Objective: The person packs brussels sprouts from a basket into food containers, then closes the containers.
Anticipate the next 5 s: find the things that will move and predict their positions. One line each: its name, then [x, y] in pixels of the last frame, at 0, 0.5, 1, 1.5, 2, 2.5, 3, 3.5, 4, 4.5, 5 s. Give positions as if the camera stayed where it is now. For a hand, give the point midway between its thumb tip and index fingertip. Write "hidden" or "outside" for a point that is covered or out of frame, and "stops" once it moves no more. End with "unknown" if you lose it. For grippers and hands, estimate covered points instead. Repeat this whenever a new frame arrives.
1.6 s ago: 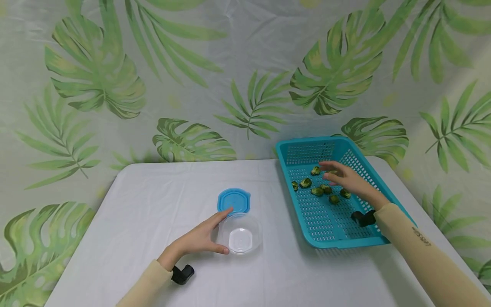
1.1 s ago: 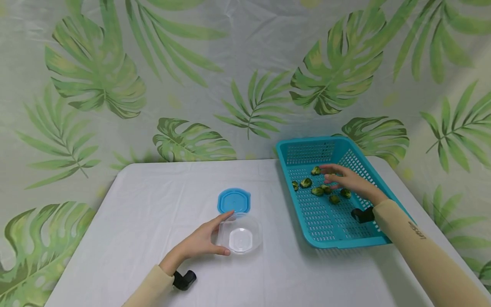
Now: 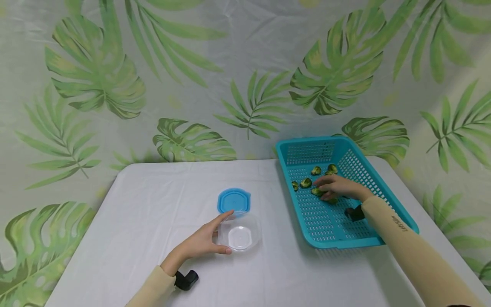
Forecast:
brussels sprout: [317, 192] [315, 192] [315, 186] [313, 183] [307, 184] [293, 189] [273, 199] [259, 209] [249, 219] [239, 231] [239, 231]
right hand: [319, 185] [317, 188] [317, 183] [316, 180] [310, 181] [297, 185] [278, 196] [262, 204] [253, 215] [250, 226] [256, 217]

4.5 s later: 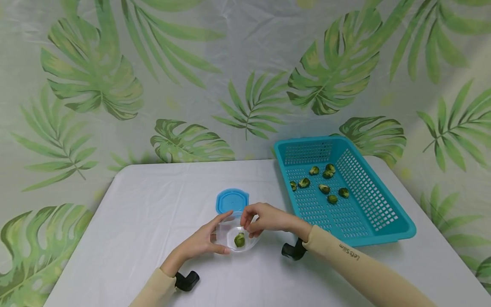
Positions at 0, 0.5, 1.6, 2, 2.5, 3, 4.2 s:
right hand: [248, 227] [254, 217] [293, 183] [308, 177] [323, 178] [332, 186] [331, 196]

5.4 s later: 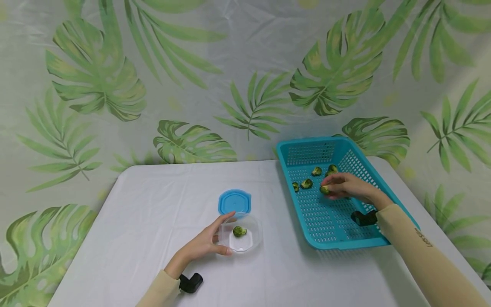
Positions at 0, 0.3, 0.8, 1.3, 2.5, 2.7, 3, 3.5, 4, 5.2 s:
brussels sprout: [326, 189] [322, 187] [317, 185] [306, 187] [266, 207] [260, 211] [256, 217] [252, 226] [249, 243] [249, 243]
right hand: [327, 186] [324, 182] [317, 181] [306, 183] [267, 202] [260, 206] [255, 212] [253, 223] [255, 220] [302, 184]

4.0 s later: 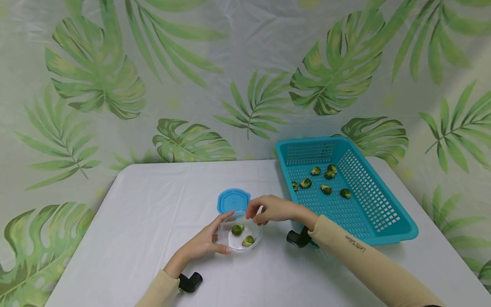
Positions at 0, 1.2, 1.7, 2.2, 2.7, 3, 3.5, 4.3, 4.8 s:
brussels sprout: [326, 189] [326, 189] [326, 189] [326, 189] [326, 189] [326, 189] [327, 190] [324, 182] [320, 181]
right hand: [255, 219] [301, 183] [319, 177] [329, 175] [330, 176] [328, 181] [326, 186] [324, 180] [319, 178]

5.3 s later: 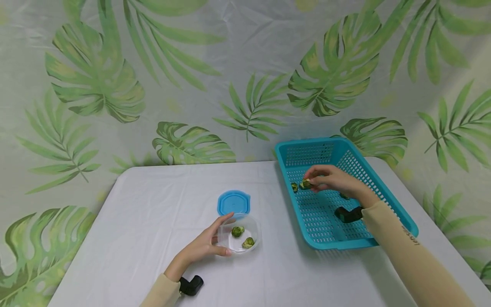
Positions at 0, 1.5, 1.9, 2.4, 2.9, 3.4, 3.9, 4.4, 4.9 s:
brussels sprout: [311, 183] [261, 209] [254, 220] [251, 226] [247, 231] stops
right hand: [309, 180] [263, 205] [255, 216] [252, 223] [254, 216] [269, 199] [293, 184] [314, 182] [330, 181]

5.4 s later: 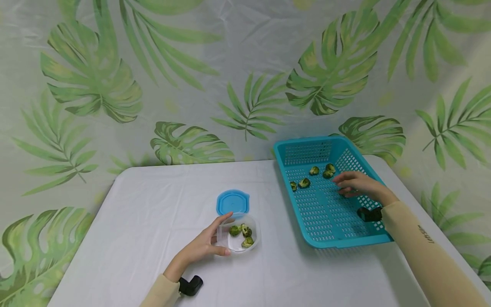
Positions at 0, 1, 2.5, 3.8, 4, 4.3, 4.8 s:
brussels sprout: [344, 193] [343, 195] [336, 196] [314, 189] [307, 190] [297, 193] [281, 201]
right hand: [337, 182] [341, 189] [334, 194] [313, 183] [308, 184] [300, 187] [282, 194]

